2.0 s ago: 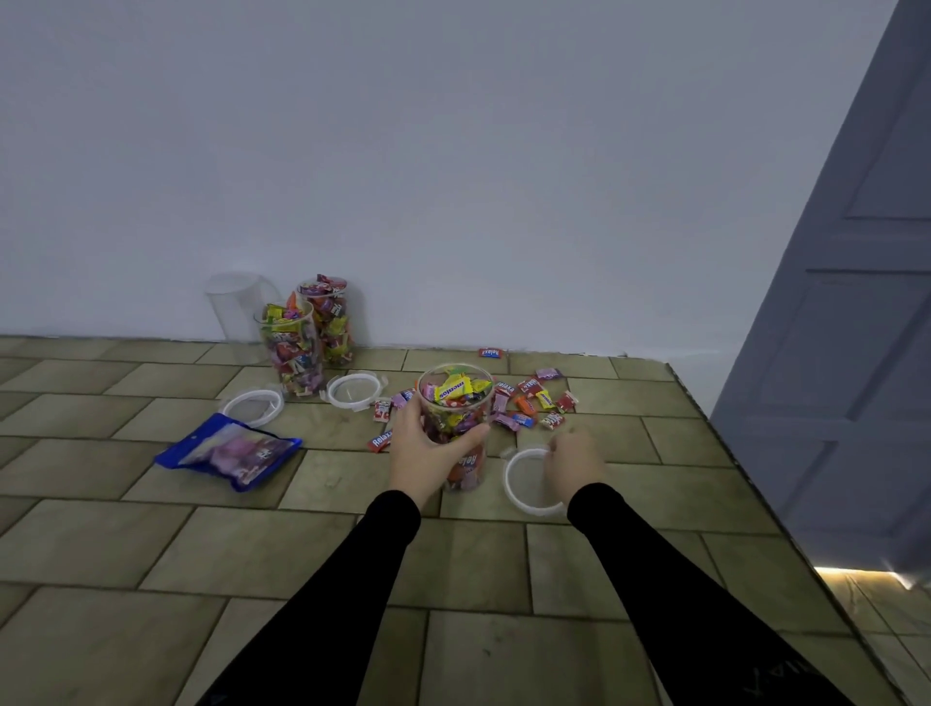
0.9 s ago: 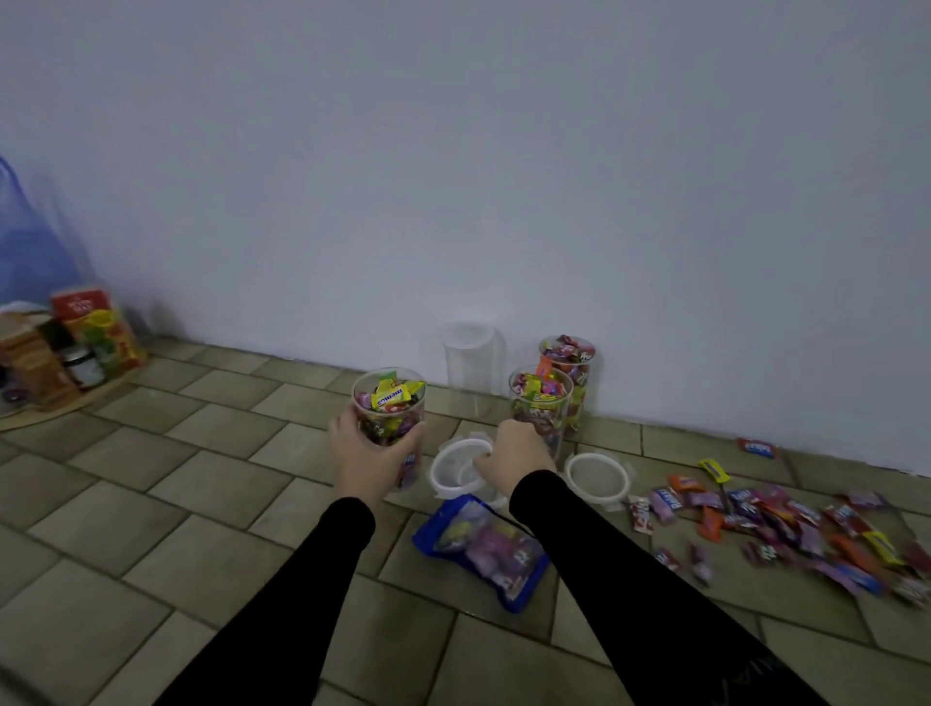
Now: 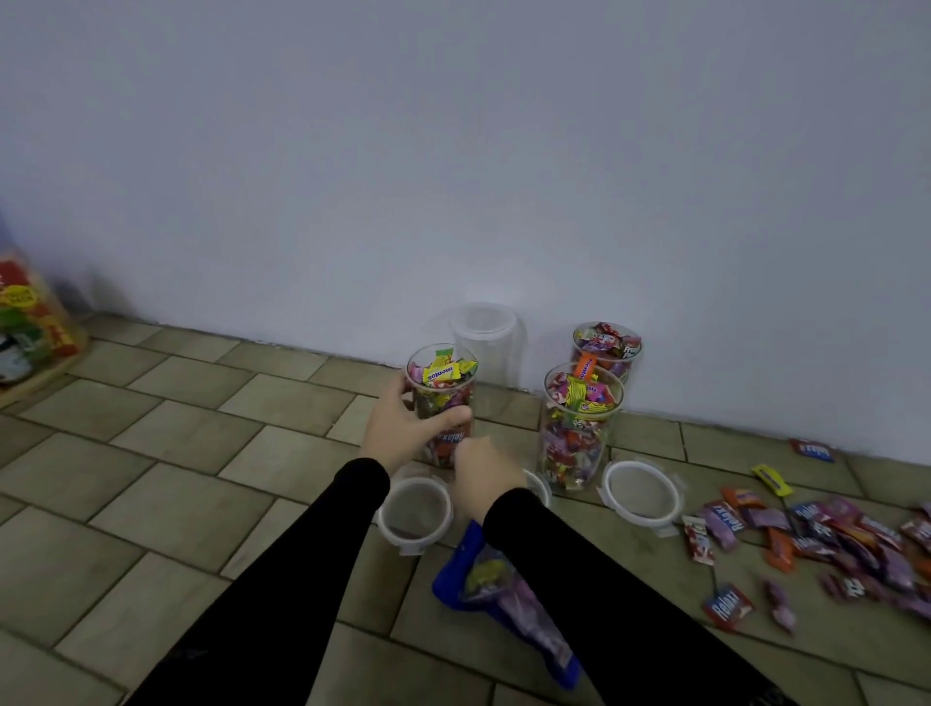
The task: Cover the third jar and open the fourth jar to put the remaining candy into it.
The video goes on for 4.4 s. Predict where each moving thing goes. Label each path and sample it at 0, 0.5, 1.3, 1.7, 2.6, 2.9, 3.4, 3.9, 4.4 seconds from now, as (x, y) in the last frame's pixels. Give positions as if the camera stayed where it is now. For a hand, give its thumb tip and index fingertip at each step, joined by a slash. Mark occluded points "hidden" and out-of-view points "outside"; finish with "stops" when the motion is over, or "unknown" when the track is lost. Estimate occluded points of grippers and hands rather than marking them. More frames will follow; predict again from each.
tall clear plastic jar: (484, 357) (484, 357) (465, 291) (591, 286) outside outside outside outside outside
round white-rimmed lid: (483, 320) (483, 320) (473, 258) (636, 213) outside outside outside outside outside
left hand: (469, 407)/(436, 375) (422, 342)/(419, 343) (450, 310)/(462, 270) (591, 273)/(585, 220) outside outside outside outside outside
right hand: (462, 470)/(464, 471) (501, 317)/(508, 319) (480, 265)/(503, 234) (688, 205)/(673, 211) outside outside outside outside outside

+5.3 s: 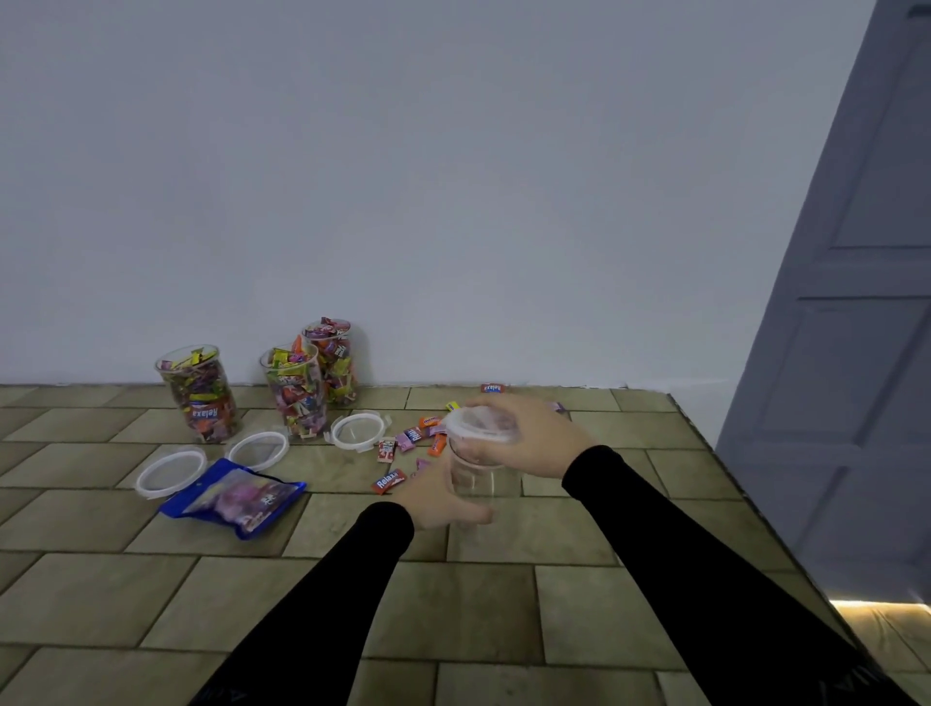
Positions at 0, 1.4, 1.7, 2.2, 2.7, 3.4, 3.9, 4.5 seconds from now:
round white-rimmed lid: (482, 425) (548, 503) stops
handful of wrapped candies: hidden hidden hidden (494, 412) (488, 419) (489, 421) (476, 388) (476, 353)
handful of wrapped candies: hidden hidden hidden (528, 416) (521, 419) (532, 409) (532, 393) (532, 362)
left hand: (500, 519)/(481, 459) (474, 447)/(475, 445) (512, 448)/(501, 409) (513, 404)/(501, 384) (507, 405)/(496, 404) (498, 412)/(495, 410) (489, 381)/(486, 377) (482, 338)/(480, 336)
right hand: (456, 445)/(460, 407) (551, 435)/(561, 438) (526, 432)/(542, 405) (516, 413)/(522, 405) (510, 441)/(525, 431) (518, 399)/(530, 408) (526, 369)/(527, 381) (536, 329)/(525, 347)

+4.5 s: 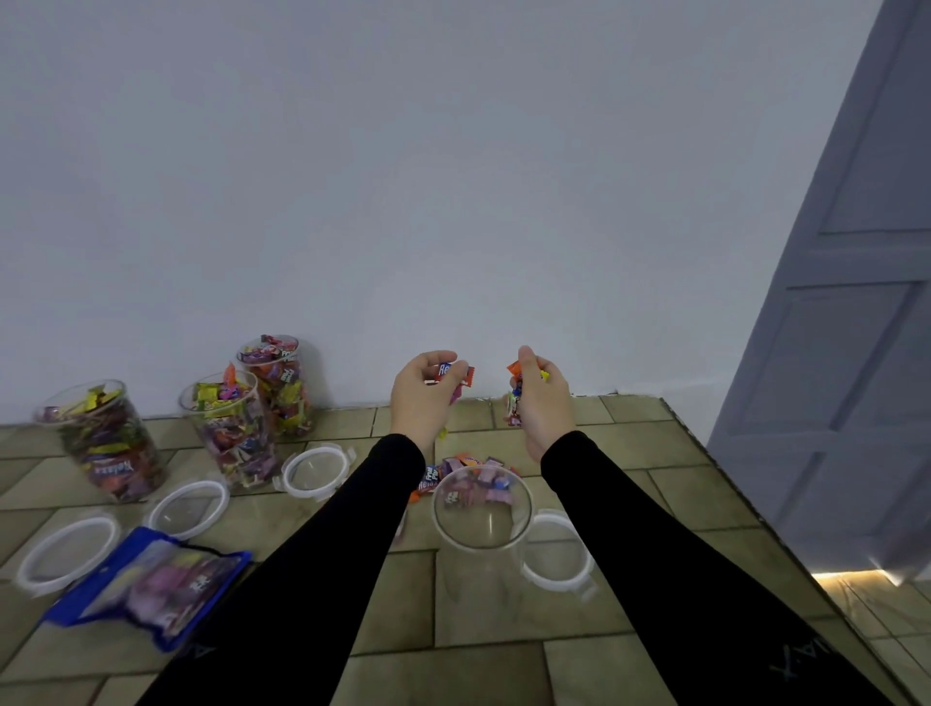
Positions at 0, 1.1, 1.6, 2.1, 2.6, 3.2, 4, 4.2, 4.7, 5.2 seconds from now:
handful of wrapped candies: (452, 376) (456, 423) (463, 436) (469, 455) (484, 620) (484, 620) (484, 620) (484, 620) hidden hidden
handful of wrapped candies: (522, 387) (527, 418) (527, 423) (524, 423) (523, 423) (510, 423) (494, 441) (498, 448) (498, 445) (502, 434)
left hand: (460, 360)/(457, 355) (467, 403)/(461, 397) (452, 419)/(475, 411) (457, 431)/(475, 426) (468, 449)/(480, 430) (408, 452)/(484, 473) (412, 448)/(482, 473) (411, 446)/(481, 473) (412, 445)/(474, 462) (415, 446)/(479, 469)
right hand: (526, 347)/(513, 369) (548, 375)/(526, 385) (551, 379)/(528, 394) (542, 378)/(521, 392) (542, 379)/(524, 392) (521, 379)/(507, 391) (490, 404)/(493, 420) (481, 419)/(498, 426) (476, 419)/(477, 416) (466, 425)/(459, 427)

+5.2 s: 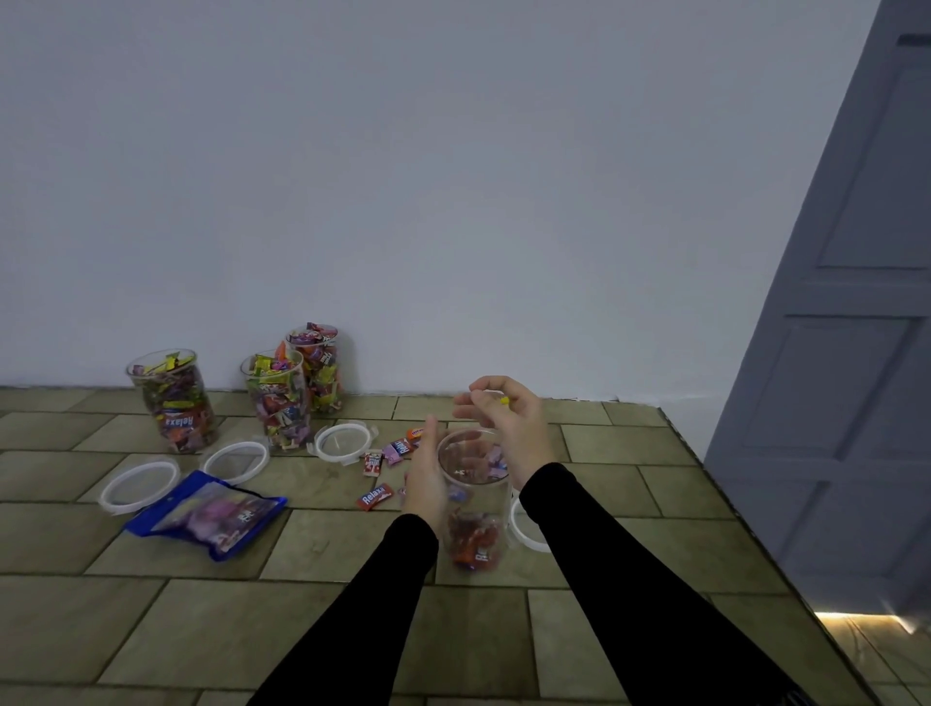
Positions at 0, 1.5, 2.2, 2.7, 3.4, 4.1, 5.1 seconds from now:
handful of wrapped candies: hidden (413, 438) (435, 422) (431, 361) (446, 386) (457, 401) hidden
handful of wrapped candies: hidden (451, 445) (475, 415) (490, 355) (512, 378) (510, 386) (510, 387)
left hand: (431, 413)/(483, 436) (448, 447)/(432, 436) (437, 422)/(439, 423) (440, 359)/(444, 352) (458, 377)/(465, 371) (477, 395)/(479, 394) (440, 399)/(465, 406)
right hand: (473, 392)/(468, 392) (450, 444)/(458, 438) (468, 401)/(463, 407) (495, 327)/(483, 327) (540, 343)/(517, 341) (538, 350)/(514, 350) (539, 350)/(515, 349)

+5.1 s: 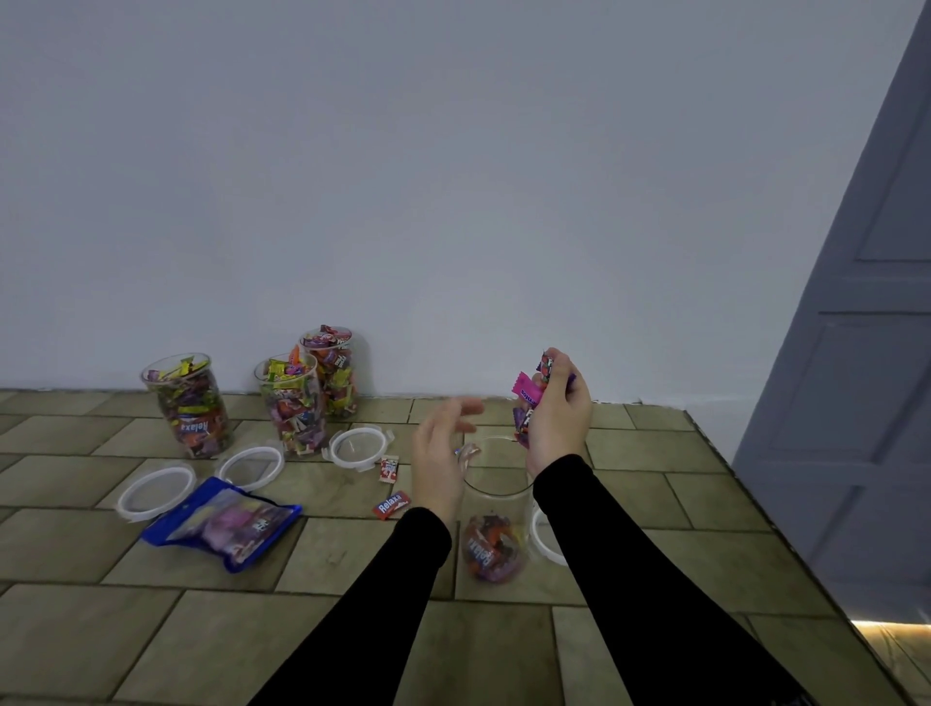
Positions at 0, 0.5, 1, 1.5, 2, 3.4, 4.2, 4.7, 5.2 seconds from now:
handful of wrapped candies: (532, 395) (510, 400) (512, 408) hidden hidden hidden hidden hidden hidden
small handful of wrapped candies: hidden hidden hidden hidden hidden hidden (413, 439) (428, 377) (449, 405)
small handful of wrapped candies: hidden hidden hidden hidden hidden (433, 458) (474, 420) (508, 358) (510, 394)
left hand: (459, 407)/(485, 414) (447, 417)/(506, 446) (451, 413)/(503, 447) (448, 416)/(500, 448) (434, 416)/(493, 438) (419, 452)/(410, 457) (429, 424)/(423, 436) (439, 341)/(443, 355) (466, 370)/(466, 384)
right hand: (563, 355)/(538, 354) (525, 358)/(502, 360) (503, 409)/(505, 381) (493, 395)/(490, 399) (503, 374)/(489, 377) (426, 455)/(439, 453) (475, 403)/(482, 429) (519, 328)/(517, 372) (528, 362)/(514, 409)

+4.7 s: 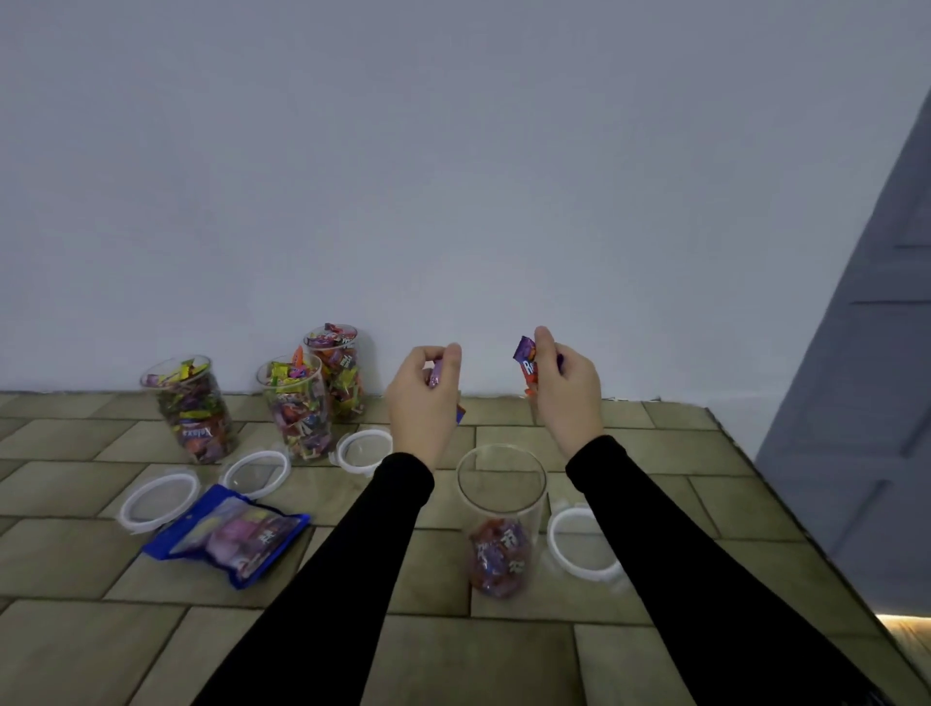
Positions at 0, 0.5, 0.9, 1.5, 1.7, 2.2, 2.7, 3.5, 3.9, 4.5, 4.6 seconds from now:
tall clear plastic jar: (500, 521) (500, 521) (500, 521) (500, 521) (499, 519) (486, 511) (485, 509) (485, 514) (499, 502) stops
small handful of wrapped candies: (441, 383) (465, 417) (482, 444) hidden hidden hidden hidden hidden hidden hidden hidden
small handful of wrapped candies: (528, 362) (531, 402) (527, 407) (525, 407) (524, 404) (492, 427) (490, 431) hidden hidden hidden hidden
left hand: (452, 344)/(457, 359) (483, 377)/(484, 392) (484, 413)/(494, 430) (451, 412)/(475, 398) (449, 426)/(517, 453) (437, 421)/(497, 449) (442, 419)/(500, 449) (439, 417)/(499, 444) (348, 499)/(366, 491) (182, 534)/(167, 542) (177, 530)/(177, 535)
right hand: (540, 329)/(537, 378) (551, 367)/(535, 419) (547, 371)/(534, 425) (543, 371)/(529, 428) (546, 372)/(529, 423) (510, 382)/(491, 418) (498, 403)/(484, 427) (482, 440)/(457, 411) (335, 466)/(321, 457) (249, 517)/(264, 508) (243, 521)/(260, 507)

